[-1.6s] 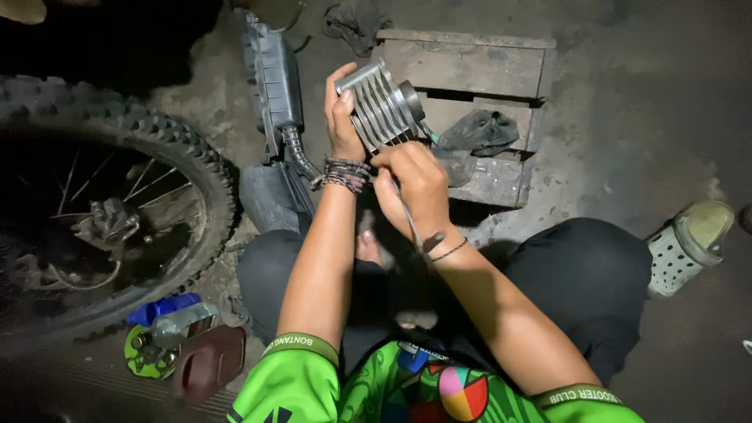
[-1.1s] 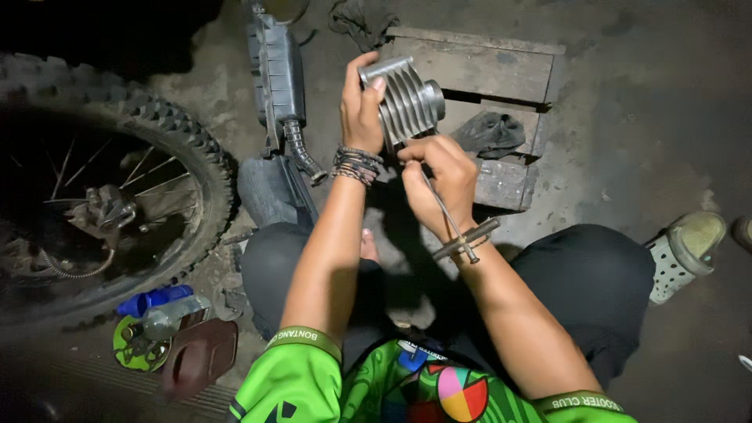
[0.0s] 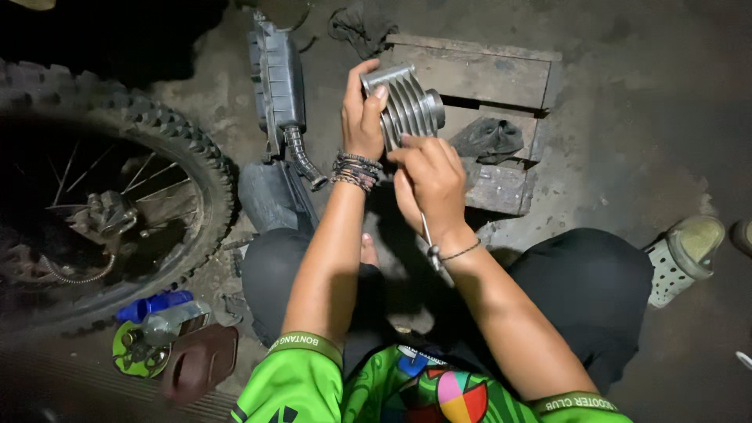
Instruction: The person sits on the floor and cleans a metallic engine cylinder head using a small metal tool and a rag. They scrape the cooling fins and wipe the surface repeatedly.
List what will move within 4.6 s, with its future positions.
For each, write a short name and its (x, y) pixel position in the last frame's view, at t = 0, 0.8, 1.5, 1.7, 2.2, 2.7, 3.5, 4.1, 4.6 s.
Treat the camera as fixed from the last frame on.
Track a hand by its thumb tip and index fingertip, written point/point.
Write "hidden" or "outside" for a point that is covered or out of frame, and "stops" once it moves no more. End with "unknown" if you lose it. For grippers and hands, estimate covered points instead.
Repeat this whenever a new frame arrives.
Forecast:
finned metal engine cylinder: (402, 106) (406, 108) (411, 110) (410, 109) (411, 109) (408, 111) (393, 107) (396, 111) (386, 113)
left hand: (379, 88)/(379, 64) (386, 93)/(381, 66) (398, 97)/(387, 65) (397, 95)/(385, 64) (399, 100)/(386, 65) (395, 99)/(384, 65) (364, 91)/(370, 66) (371, 98)/(374, 68) (355, 97)/(366, 69)
right hand: (406, 167)/(392, 157) (411, 163)/(400, 158) (411, 164)/(402, 156) (413, 165)/(404, 157) (413, 162)/(402, 155) (413, 164)/(402, 158) (392, 169)/(384, 167) (394, 173)/(388, 169) (394, 176)/(385, 175)

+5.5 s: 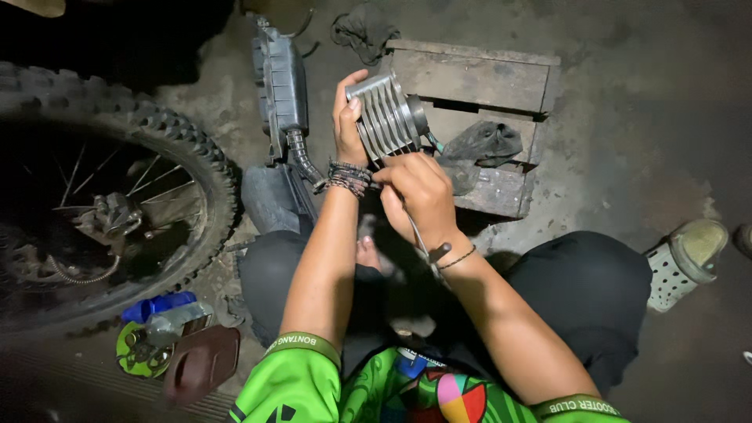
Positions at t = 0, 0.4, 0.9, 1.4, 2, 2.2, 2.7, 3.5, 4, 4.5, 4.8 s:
finned metal engine cylinder: (385, 115) (386, 114) (387, 115) (386, 115) (390, 115) (386, 115) (399, 114) (398, 117) (402, 117) stops
metal T-handle tool: (418, 234) (412, 232) (410, 233) (407, 234) (409, 233) (410, 234) (422, 234) (487, 200) (452, 218) (435, 237) (450, 223)
left hand: (356, 100)/(366, 73) (356, 98)/(366, 73) (355, 102)/(366, 73) (354, 102)/(366, 75) (360, 101)/(368, 75) (357, 102)/(366, 73) (375, 100)/(374, 72) (375, 103)/(378, 71) (381, 104)/(380, 70) (389, 110)/(382, 72) (390, 110)/(385, 74)
right hand: (392, 181)/(379, 180) (389, 181)/(378, 177) (389, 179)/(377, 176) (379, 183)/(369, 176) (388, 175)/(375, 168) (393, 180)/(378, 176) (397, 180)/(389, 177) (432, 161)/(424, 165) (421, 179)/(406, 178) (409, 191)/(399, 176) (420, 180)/(425, 152)

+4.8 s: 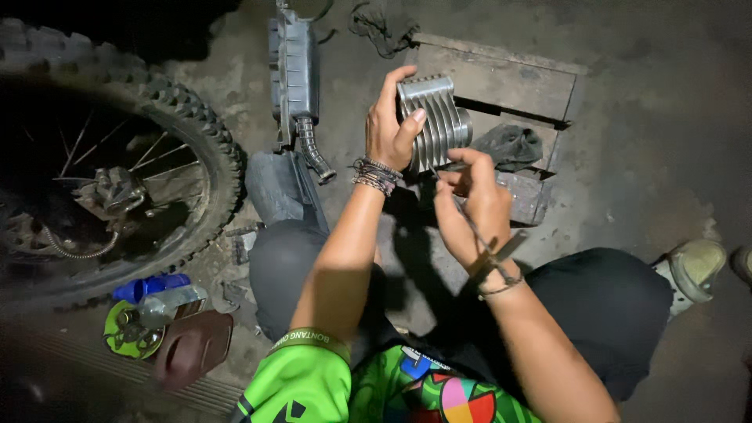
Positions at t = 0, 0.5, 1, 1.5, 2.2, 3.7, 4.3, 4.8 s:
metal T-handle tool: (472, 229) (470, 226) (450, 235) (469, 221) (472, 217) (473, 219) (481, 219) (479, 223)
left hand: (420, 110)/(416, 71) (417, 110)/(413, 71) (398, 100)/(402, 68) (407, 98)/(408, 69) (411, 98)/(412, 68) stops
right hand: (444, 183)/(452, 155) (442, 185)/(455, 137) (427, 175)/(426, 154) (439, 169)/(437, 150) (440, 171)/(436, 164) (441, 176)/(435, 170) (450, 178)/(442, 170) (449, 181)/(442, 177)

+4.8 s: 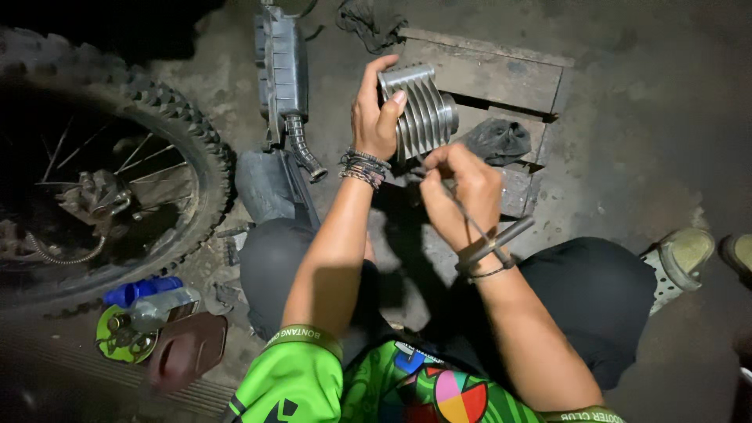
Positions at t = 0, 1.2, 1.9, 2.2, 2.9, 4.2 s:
metal T-handle tool: (469, 217) (471, 213) (514, 208) (487, 213) (496, 206) (479, 214)
left hand: (400, 95)/(397, 61) (398, 93)/(395, 61) (392, 109)/(391, 66) (391, 106)/(392, 65) (397, 107)/(394, 66) (394, 102)/(395, 63)
right hand: (439, 176)/(431, 171) (438, 172)/(431, 171) (462, 174)/(457, 169) (441, 174)/(438, 173) (444, 177)/(437, 174) (440, 171)/(431, 169)

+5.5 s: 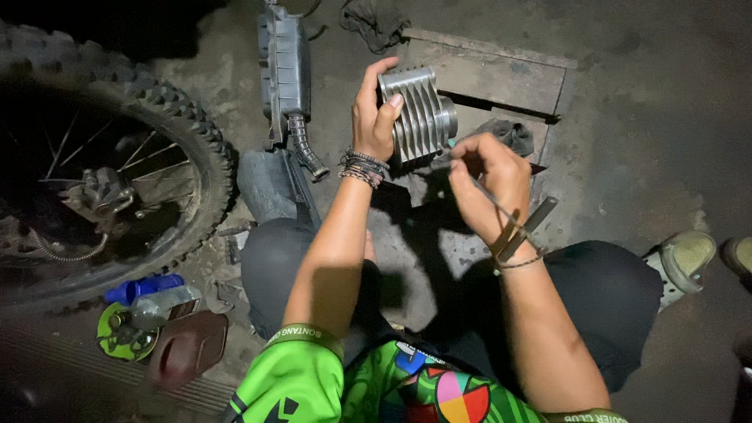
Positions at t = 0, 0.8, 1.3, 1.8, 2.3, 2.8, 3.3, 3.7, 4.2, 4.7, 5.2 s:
finned metal engine cylinder: (417, 113) (420, 117) (422, 114) (400, 102) stops
metal T-handle tool: (497, 204) (521, 199) (539, 191) (492, 192) (481, 197) (564, 186) (562, 178) (545, 182) (573, 184) (585, 183) (534, 173)
dark gray rag: (503, 137) (503, 137) (503, 137) (503, 137) (503, 137) (467, 157) (461, 159) (441, 182) (460, 176) (459, 175) (445, 180)
left hand: (397, 99)/(397, 61) (402, 105)/(401, 64) (404, 101)/(401, 62) (360, 78)/(377, 62) (358, 74)/(375, 65) stops
right hand: (461, 162)/(455, 162) (468, 163)/(464, 158) (476, 166)/(467, 164) (457, 181)/(448, 180) (443, 167)/(445, 164) (514, 159)/(515, 158) (495, 161)/(495, 160) (482, 179)/(481, 176) (522, 147)/(521, 145) (532, 142)/(532, 142) (484, 148)/(487, 145)

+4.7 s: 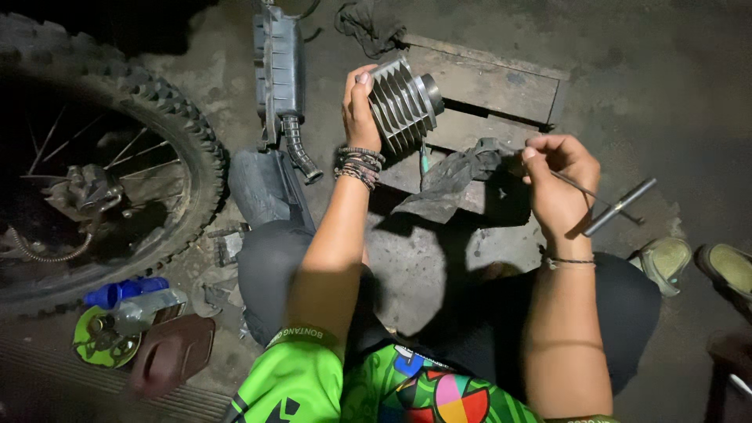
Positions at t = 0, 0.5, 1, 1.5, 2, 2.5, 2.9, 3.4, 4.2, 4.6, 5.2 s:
finned metal engine cylinder: (402, 107) (402, 107) (401, 107) (407, 105) (424, 111) (430, 116) (425, 124) (417, 130) stops
metal T-handle tool: (579, 188) (529, 178) (524, 176) (487, 196) (461, 215) (465, 236) (454, 244) (444, 253) (440, 248) (446, 242) (438, 238)
dark gray rag: (458, 179) (444, 182) (439, 172) (435, 163) (459, 150) (454, 159) (448, 169) (444, 176) (441, 176) (451, 180) (450, 179)
left hand: (362, 78)/(380, 72) (362, 80)/(379, 73) (362, 78)/(378, 72) (372, 84)/(384, 70) (410, 98)/(404, 74) (419, 104)/(410, 77) (410, 119)/(405, 84) (393, 110)/(396, 90) (389, 107)/(393, 84) (386, 97)/(399, 90) (388, 98)/(402, 94)
right hand: (530, 147)/(529, 148) (482, 153)/(485, 150) (486, 152)/(486, 144) (438, 159)/(440, 153) (435, 160)/(429, 154) (445, 183)/(432, 178) (434, 191)/(419, 185) (423, 198)/(412, 193) (423, 200)/(412, 192) (428, 192)/(417, 188) (424, 191)/(412, 187)

